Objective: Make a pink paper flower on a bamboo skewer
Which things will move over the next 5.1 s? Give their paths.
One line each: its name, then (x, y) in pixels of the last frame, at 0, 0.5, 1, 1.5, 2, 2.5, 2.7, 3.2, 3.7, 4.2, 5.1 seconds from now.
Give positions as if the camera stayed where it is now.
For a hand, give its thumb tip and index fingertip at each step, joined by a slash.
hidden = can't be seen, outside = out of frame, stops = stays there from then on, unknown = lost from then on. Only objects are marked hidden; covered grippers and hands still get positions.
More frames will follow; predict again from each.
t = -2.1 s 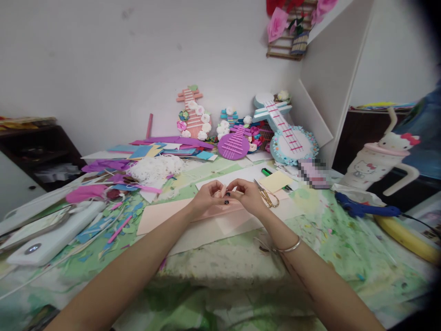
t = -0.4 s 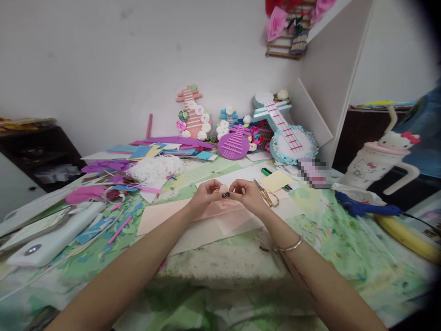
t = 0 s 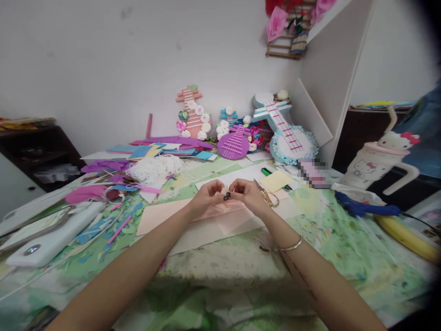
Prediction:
thin bamboo skewer: hidden hidden hidden (249, 184) (247, 184) (244, 186) (242, 187) (239, 191) (237, 197) (236, 193) (235, 191)
left hand: (228, 197)/(224, 193) (227, 198)/(225, 196) (228, 196)/(227, 195) (230, 202)/(230, 200) (229, 200)/(229, 198) (230, 200)/(227, 199) (230, 199)/(227, 197) (229, 198)/(225, 194) (228, 200)/(226, 193) stops
right hand: (228, 194)/(232, 194) (233, 195)/(235, 193) (230, 199)/(231, 192) (231, 199)/(235, 196) (231, 196)/(233, 193) (231, 194)/(234, 193) (232, 193)/(235, 193) (230, 195)/(233, 195) (232, 199)/(235, 188) (232, 193)/(235, 185) (232, 190)/(227, 188)

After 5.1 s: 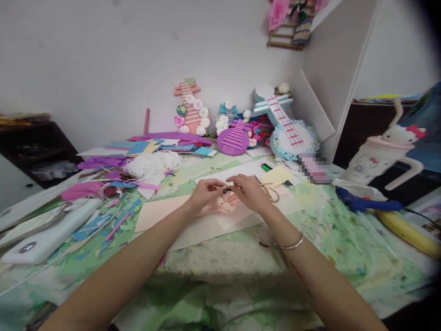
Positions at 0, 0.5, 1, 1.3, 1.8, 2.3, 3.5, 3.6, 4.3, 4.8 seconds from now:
left hand: (228, 191)/(228, 188) (226, 187)/(227, 187) (221, 182)/(221, 187) (222, 183)/(220, 187) (224, 185)/(225, 185) (225, 185)/(224, 185) (227, 189)/(228, 188) stops
right hand: (232, 186)/(227, 183) (231, 185)/(224, 184) (228, 185)/(231, 187) (227, 185)/(230, 189) (230, 186)/(237, 188) (235, 185)/(236, 188) (234, 191)/(229, 183) (233, 194)/(229, 187) (236, 192)/(232, 192) (234, 190)/(231, 192)

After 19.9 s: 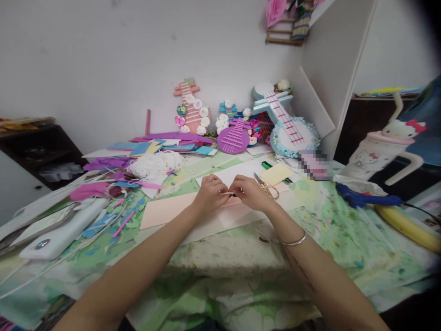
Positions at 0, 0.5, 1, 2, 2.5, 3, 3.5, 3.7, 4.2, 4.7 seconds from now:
left hand: (229, 193)/(227, 195) (230, 192)/(228, 194) (230, 190)/(226, 193) (228, 193)/(225, 195) (225, 191)/(225, 193) (223, 188)/(223, 187) stops
right hand: (239, 191)/(231, 195) (239, 189)/(232, 189) (239, 187)/(230, 188) (235, 191)/(231, 192) (233, 191)/(228, 191) (231, 189)/(226, 189) stops

